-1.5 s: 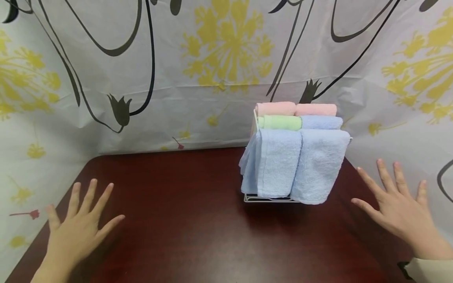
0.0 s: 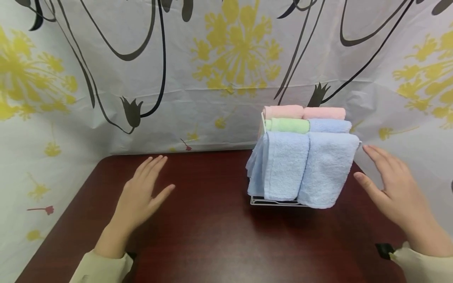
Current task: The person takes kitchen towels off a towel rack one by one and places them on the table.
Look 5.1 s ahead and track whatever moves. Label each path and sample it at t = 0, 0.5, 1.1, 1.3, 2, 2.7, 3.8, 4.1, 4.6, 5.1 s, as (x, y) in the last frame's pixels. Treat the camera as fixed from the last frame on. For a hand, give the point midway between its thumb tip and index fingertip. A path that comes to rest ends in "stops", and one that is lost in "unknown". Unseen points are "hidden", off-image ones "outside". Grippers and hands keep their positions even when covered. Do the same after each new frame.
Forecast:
light blue hemmed towel: (285, 166) (285, 166) (285, 166) (285, 166) (285, 166) (286, 166) (284, 152) (283, 148) (276, 127) (260, 116)
left hand: (174, 172) (194, 158) (229, 150) (241, 149) (274, 143) (284, 139) (282, 128) (276, 122) (258, 106) (230, 101)
right hand: (364, 159) (360, 151) (360, 144) stops

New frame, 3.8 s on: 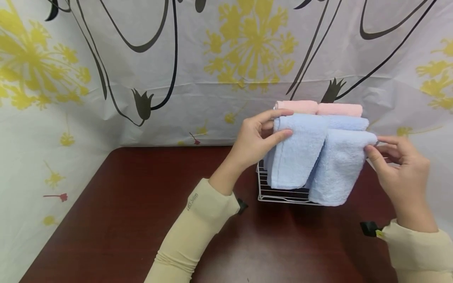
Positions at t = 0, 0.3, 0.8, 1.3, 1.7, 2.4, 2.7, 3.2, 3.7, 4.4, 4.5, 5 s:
light blue hemmed towel: (296, 149) (295, 145) (289, 124) (273, 112) (244, 107) (212, 137) (194, 154) (178, 166) (176, 165) (175, 181) (175, 179) (173, 178)
left hand: (295, 124) (290, 118) (272, 101) (243, 95) (218, 93) (197, 113) (187, 127) (177, 141) (175, 142) (176, 154) (175, 154) (172, 153)

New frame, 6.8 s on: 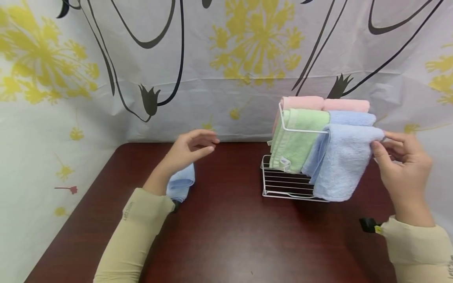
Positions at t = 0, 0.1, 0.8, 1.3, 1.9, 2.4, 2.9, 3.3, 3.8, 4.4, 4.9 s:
light blue fluffy towel: (345, 162) (345, 162) (345, 162) (345, 162) (345, 162) (346, 163) (345, 162) (337, 156) (319, 149) (309, 136) (289, 117)
left hand: (219, 141) (232, 141) (294, 150) (329, 148) (348, 140) (356, 135) (352, 136) (341, 131) (322, 123) (304, 109) (271, 91)

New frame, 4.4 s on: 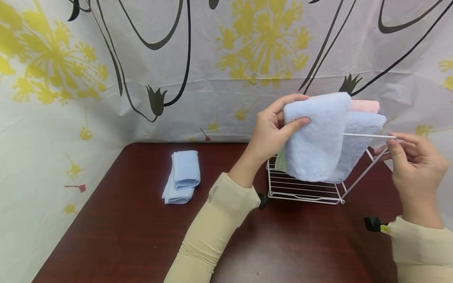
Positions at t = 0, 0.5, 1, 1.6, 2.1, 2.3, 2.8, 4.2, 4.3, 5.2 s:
light blue fluffy towel: (316, 137) (296, 117) (281, 108) (246, 110) (221, 139) (221, 153) (218, 170) (216, 171) (216, 171) (205, 159)
left hand: (312, 109) (278, 92) (256, 89) (234, 90) (215, 111) (220, 127) (219, 145) (212, 150) (211, 150) (231, 131)
right hand: (393, 137) (388, 146) (388, 146) (388, 146) (388, 145) (388, 145) (387, 145) (388, 146) (388, 146) (385, 151)

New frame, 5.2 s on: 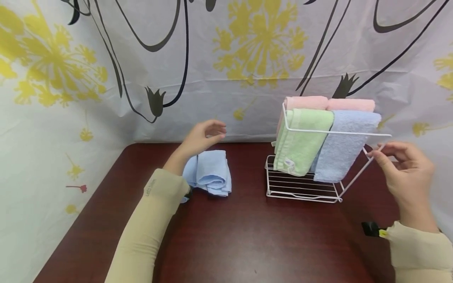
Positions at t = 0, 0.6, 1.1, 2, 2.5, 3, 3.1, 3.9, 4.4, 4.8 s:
light green towel: (302, 141) (302, 141) (302, 141) (301, 143) (302, 141) (307, 135) (307, 131) (307, 117) (304, 110) (291, 97)
left hand: (229, 131) (274, 111) (303, 110) (310, 120) (311, 116) (313, 109) (312, 105) (305, 92) (292, 90) (271, 84)

